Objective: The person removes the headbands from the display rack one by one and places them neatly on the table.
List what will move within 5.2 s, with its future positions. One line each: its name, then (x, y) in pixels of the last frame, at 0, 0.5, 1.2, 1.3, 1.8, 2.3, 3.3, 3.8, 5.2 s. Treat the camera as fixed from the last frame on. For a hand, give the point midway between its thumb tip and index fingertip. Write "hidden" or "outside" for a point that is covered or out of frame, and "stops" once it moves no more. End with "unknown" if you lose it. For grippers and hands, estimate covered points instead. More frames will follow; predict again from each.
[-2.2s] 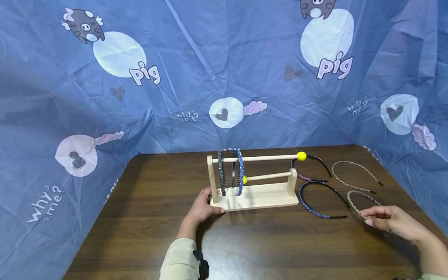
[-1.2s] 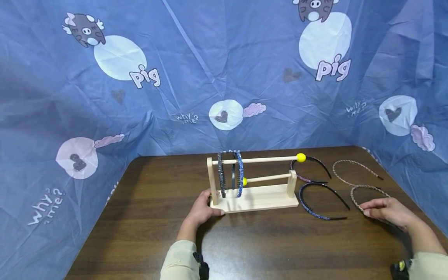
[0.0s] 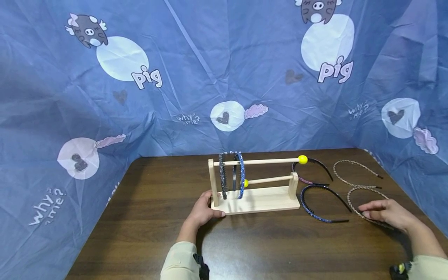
blue rhinestone headband: (240, 173) (240, 173) (240, 173) (240, 173) (240, 173) (239, 173) (248, 166) (263, 161) (315, 154)
right hand: (351, 209) (333, 199) (288, 192) (281, 191) (252, 187) (239, 185) (247, 179) (262, 174) (307, 169)

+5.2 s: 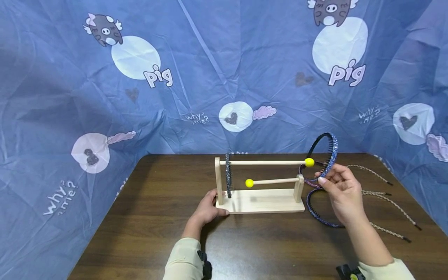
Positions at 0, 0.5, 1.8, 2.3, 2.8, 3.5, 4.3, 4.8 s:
blue rhinestone headband: (323, 157) (331, 165) (289, 208) (274, 213) (258, 224) (254, 235) stops
right hand: (315, 171) (322, 181) (287, 220) (272, 226) (260, 234) (252, 248) (249, 218) (238, 194)

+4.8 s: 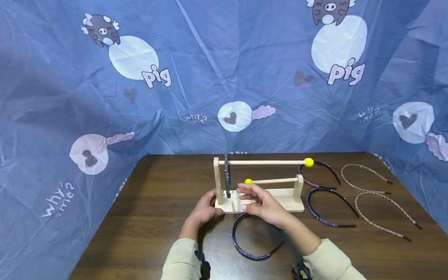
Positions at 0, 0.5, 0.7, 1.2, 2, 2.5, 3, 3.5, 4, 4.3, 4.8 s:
black and silver rhinestone headband: (227, 174) (227, 175) (229, 174) (240, 169) (270, 155) (291, 154) (314, 155) (326, 157) (333, 176) (329, 185) (315, 202)
right hand: (237, 194) (228, 189) (230, 189) (239, 182) (267, 169) (285, 169) (306, 169) (316, 170) (323, 187) (320, 195) (305, 214)

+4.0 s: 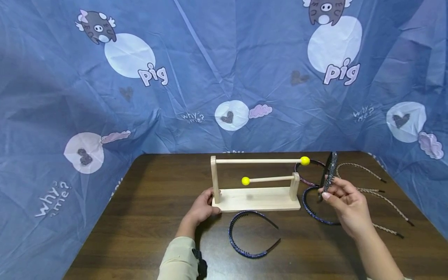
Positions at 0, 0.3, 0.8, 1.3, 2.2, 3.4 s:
black and silver rhinestone headband: (329, 174) (325, 183) (311, 200) (298, 218) (301, 229) (304, 233)
right hand: (319, 185) (316, 193) (302, 212) (297, 231) (303, 240) (305, 243)

